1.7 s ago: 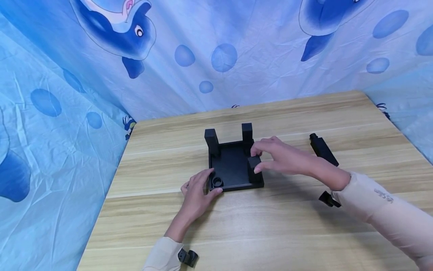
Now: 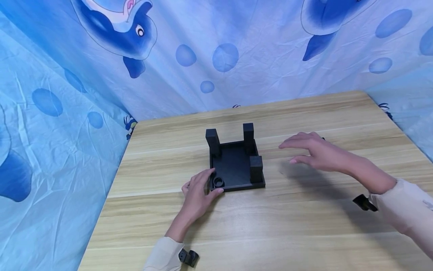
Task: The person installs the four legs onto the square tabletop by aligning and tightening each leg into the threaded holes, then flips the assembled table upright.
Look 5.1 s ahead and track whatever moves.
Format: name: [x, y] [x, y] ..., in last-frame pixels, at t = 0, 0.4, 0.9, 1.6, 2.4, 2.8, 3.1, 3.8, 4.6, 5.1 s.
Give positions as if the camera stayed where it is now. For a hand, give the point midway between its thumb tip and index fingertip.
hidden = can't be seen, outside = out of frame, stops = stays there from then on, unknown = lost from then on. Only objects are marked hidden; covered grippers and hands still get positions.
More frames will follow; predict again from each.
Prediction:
black table leg: [325, 150] [325, 150] [325, 150] [322, 152] [315, 152] [307, 148] [304, 147] [283, 147] [254, 148] [231, 157]
right hand: [283, 157] [300, 155] [329, 156] [330, 161] [315, 158] [310, 150] [309, 148] [289, 145] [257, 144] [229, 157]

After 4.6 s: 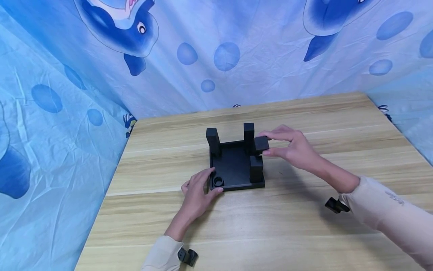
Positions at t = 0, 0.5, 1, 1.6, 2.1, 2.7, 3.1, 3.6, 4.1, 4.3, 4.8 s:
black table leg: [259, 146] [234, 156] [216, 173] [209, 178] [213, 170] [218, 169] [216, 172] [215, 170] [209, 173] stops
right hand: [258, 144] [230, 156] [211, 171] [204, 174] [206, 168] [206, 165] [209, 168] [205, 169] [200, 167] [203, 168] [204, 165]

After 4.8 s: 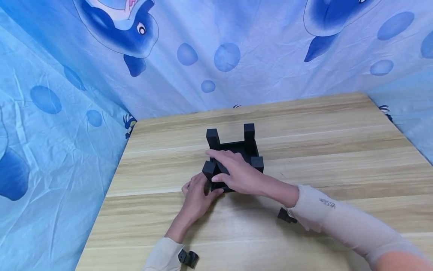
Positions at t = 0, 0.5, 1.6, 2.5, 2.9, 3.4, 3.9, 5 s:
right hand: [205, 167] [208, 172] [207, 172] [206, 173] [205, 170] [205, 173] [204, 172] [219, 157]

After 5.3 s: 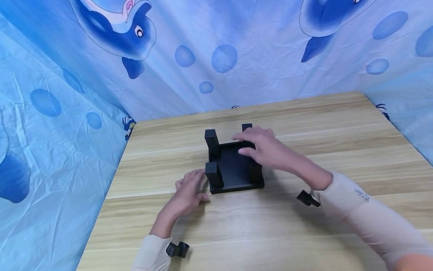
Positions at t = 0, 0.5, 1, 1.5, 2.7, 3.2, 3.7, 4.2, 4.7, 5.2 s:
black square tabletop: [235, 166] [235, 166] [235, 166] [235, 166] [237, 159] [239, 158] [239, 156] [238, 144] [245, 143] hidden
black table leg: [214, 175] [214, 175] [214, 175] [214, 175] [214, 168] [211, 155] [209, 135] [212, 111] hidden hidden
black table leg: [255, 172] [255, 172] [255, 172] [256, 167] [262, 164] [265, 148] [263, 125] [261, 101] hidden hidden
left hand: [204, 182] [202, 170] [205, 170] [203, 170] [202, 154] [205, 162] [204, 157] [204, 152] [206, 151] unknown
right hand: [233, 146] [255, 154] [255, 156] [254, 156] [259, 146] [264, 149] [268, 147] [271, 146] [274, 144] unknown

